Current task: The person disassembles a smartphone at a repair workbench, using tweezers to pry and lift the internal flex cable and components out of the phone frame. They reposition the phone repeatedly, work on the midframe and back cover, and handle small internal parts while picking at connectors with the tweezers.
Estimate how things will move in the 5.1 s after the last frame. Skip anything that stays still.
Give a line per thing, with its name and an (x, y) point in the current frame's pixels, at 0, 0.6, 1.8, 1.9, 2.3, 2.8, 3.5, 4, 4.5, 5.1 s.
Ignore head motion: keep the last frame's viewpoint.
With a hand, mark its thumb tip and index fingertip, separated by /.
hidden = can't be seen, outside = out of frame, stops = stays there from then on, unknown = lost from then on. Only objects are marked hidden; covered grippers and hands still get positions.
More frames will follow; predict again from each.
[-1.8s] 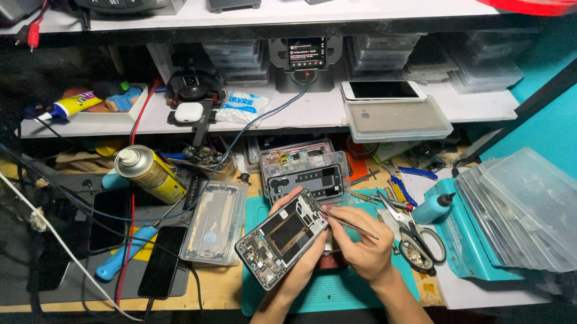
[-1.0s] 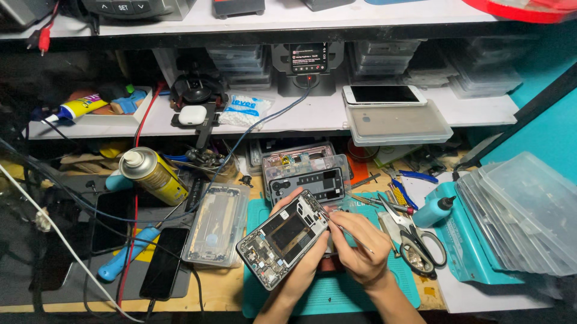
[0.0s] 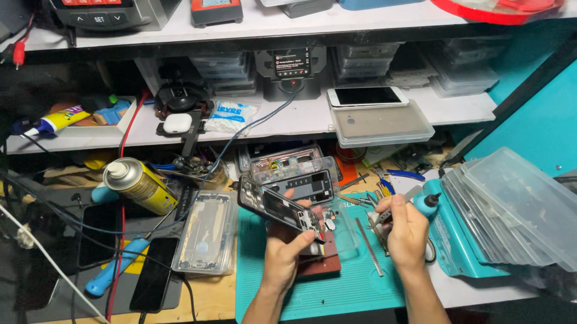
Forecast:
opened smartphone frame: (278, 208) (302, 259) (311, 264) (310, 263) (322, 251) (313, 275) (309, 272) (313, 268) (303, 253) (310, 259)
perforated metal tweezers: (383, 217) (353, 203) (380, 211) (383, 210) (382, 212) (383, 208) (385, 204) (404, 208) (361, 237) (363, 244)
left hand: (312, 233)/(291, 193) (309, 222)/(283, 188) (301, 232)/(331, 236) (311, 239)/(332, 235) (323, 256)/(338, 234) (305, 239)/(333, 241) (302, 234)/(334, 245) (309, 227)/(327, 233) (301, 246)/(305, 234) (306, 257)/(313, 248)
right hand: (398, 197)/(379, 207) (339, 212)/(329, 212) (403, 197)/(371, 208) (408, 195)/(376, 205) (405, 194)/(376, 208) (371, 212)/(369, 204) (369, 207)/(366, 198) (388, 210)/(391, 201) (345, 239)/(345, 234) (346, 251)/(347, 241)

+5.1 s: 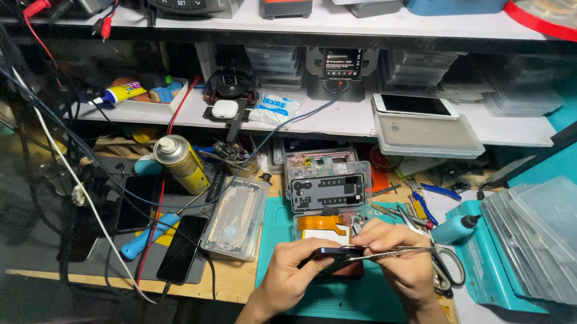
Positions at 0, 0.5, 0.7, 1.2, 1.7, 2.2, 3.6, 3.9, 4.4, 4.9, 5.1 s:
opened smartphone frame: (334, 259) (334, 261) (334, 264) (334, 269) (341, 268) (342, 270) (288, 250) (281, 250) (325, 267) (330, 273) (329, 273)
perforated metal tweezers: (389, 254) (390, 255) (391, 254) (393, 253) (392, 250) (391, 249) (400, 221) (402, 218) (405, 235) (388, 235) (387, 229)
left hand: (330, 257)/(338, 249) (329, 260)/(338, 251) (329, 259)/(337, 253) (329, 260)/(335, 254) (339, 259)/(344, 255) (341, 259)/(342, 257) (288, 211)/(290, 196) (276, 210)/(280, 195) (327, 228)/(332, 219) (335, 244)/(343, 234) (334, 244)/(342, 236)
right hand: (371, 257)/(374, 248) (372, 260)/(375, 251) (371, 259)/(374, 250) (372, 259)/(374, 251) (375, 253)/(377, 244) (372, 252)/(375, 246) (381, 221)/(380, 218) (388, 209)/(381, 215) (421, 208)/(397, 233) (361, 236)/(352, 232) (367, 227)/(353, 230)

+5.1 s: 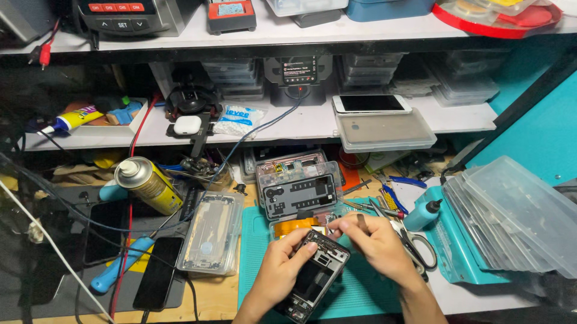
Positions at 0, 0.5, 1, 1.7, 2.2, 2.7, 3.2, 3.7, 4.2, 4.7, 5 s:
opened smartphone frame: (312, 275) (299, 268) (302, 268) (302, 263) (306, 272) (307, 274) (306, 263) (280, 256) (296, 259) (305, 261) (302, 261)
perforated metal tweezers: (362, 224) (384, 216) (348, 232) (337, 231) (335, 221) (373, 213) (408, 218) (338, 249) stops
left hand: (314, 246)/(321, 237) (298, 235)/(301, 221) (304, 236)/(305, 224) (301, 238)/(304, 225) (307, 237)/(311, 225) (304, 235)/(305, 215) (305, 225)/(304, 208) (271, 220)/(270, 202) (292, 220)/(291, 203) (301, 222)/(302, 205) (298, 223)/(300, 206)
right hand: (343, 224)/(331, 230) (406, 196)/(374, 210) (351, 235)/(350, 223) (341, 237)/(328, 218) (345, 228)/(335, 211) (363, 213)/(363, 201) (392, 222)/(390, 226) (345, 238)/(344, 227) (377, 197)/(378, 188) (381, 197)/(377, 195) (380, 191)/(378, 191)

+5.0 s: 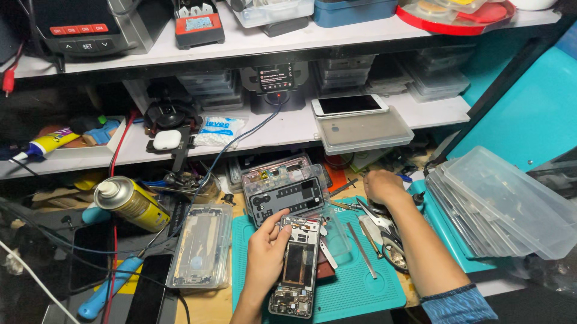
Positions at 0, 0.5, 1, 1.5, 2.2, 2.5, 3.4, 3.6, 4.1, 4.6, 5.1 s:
opened smartphone frame: (296, 266) (297, 268) (295, 270) (299, 269) (298, 261) (297, 263) (299, 271) (300, 270) (296, 282) (298, 283) (307, 283)
small thin blade: hidden hidden (343, 188) (317, 221) (310, 232) (306, 245) (309, 243) (309, 243) (303, 234) (303, 233) (307, 229)
left hand: (289, 228)/(290, 211) (290, 230)/(291, 213) (290, 231)/(289, 213) (295, 239)/(297, 224) (287, 257)/(289, 244) (288, 260)/(290, 246) (294, 257)/(294, 245) (294, 258)/(295, 244) (297, 249)/(297, 239) (297, 251)/(299, 241) (306, 242)/(309, 235)
right hand: (368, 189)/(366, 189) (372, 179)/(375, 177) (351, 186)/(349, 180) (327, 227)/(321, 214) (320, 240)/(310, 217) (314, 251)/(311, 241) (317, 249)/(315, 244) (317, 248)/(314, 244) (310, 250)/(304, 236) (313, 242)/(309, 231) (317, 247)/(309, 232)

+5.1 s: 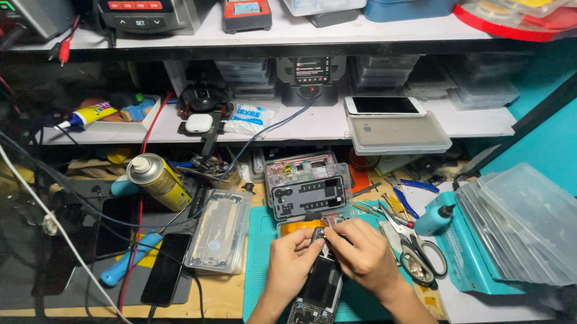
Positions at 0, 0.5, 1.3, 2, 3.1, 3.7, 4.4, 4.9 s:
opened smartphone frame: (318, 281) (298, 260) (292, 262) (295, 265) (301, 269) (293, 255) (295, 257) (278, 265)
perforated metal tweezers: (346, 254) (346, 254) (348, 227) (333, 231) (336, 230) (338, 229) (342, 227) (378, 220)
small thin blade: (325, 227) (360, 208) hidden hidden hidden hidden hidden hidden
left hand: (322, 240)/(326, 233) (297, 224)/(297, 215) (293, 232)/(293, 220) (296, 238)/(299, 223) (305, 240)/(305, 229) (308, 238)/(311, 227) (311, 236)/(312, 225) (284, 233)/(283, 221)
right hand: (334, 246)/(328, 230) (364, 220)/(368, 209) (339, 224)/(337, 220) (329, 235)/(322, 221) (328, 233)/(324, 222) (327, 234)/(326, 230) (324, 232)/(326, 236) (358, 228)/(362, 227)

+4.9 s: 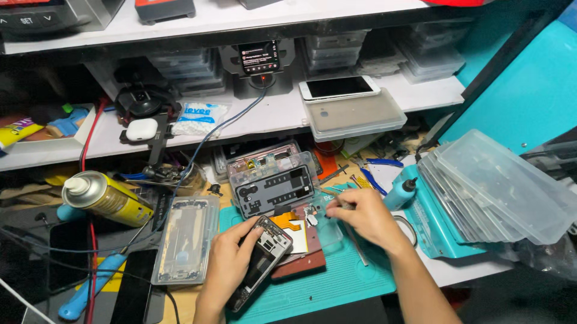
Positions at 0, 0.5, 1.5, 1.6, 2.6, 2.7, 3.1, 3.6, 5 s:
opened smartphone frame: (256, 264) (283, 259) (282, 266) (281, 265) (284, 263) (284, 262) (263, 251) (273, 247) (290, 248)
perforated metal tweezers: (345, 204) (323, 215) (306, 210) (304, 210) (302, 218) (300, 220) (352, 202) (344, 209) (345, 186)
left hand: (258, 230)/(256, 218) (273, 228)/(272, 214) (282, 228)/(280, 210) (281, 228)/(280, 211) (279, 223)/(279, 208) (277, 221)/(277, 207) (244, 221)/(237, 205) (253, 220)/(245, 203) (273, 225)/(309, 215)
right hand: (331, 213)/(335, 211) (313, 219)/(306, 202) (321, 229)/(297, 216) (313, 232)/(296, 215) (300, 228)/(296, 216) (302, 228)/(299, 217) (344, 208)/(343, 203) (330, 213)/(330, 211) (333, 192)/(323, 180)

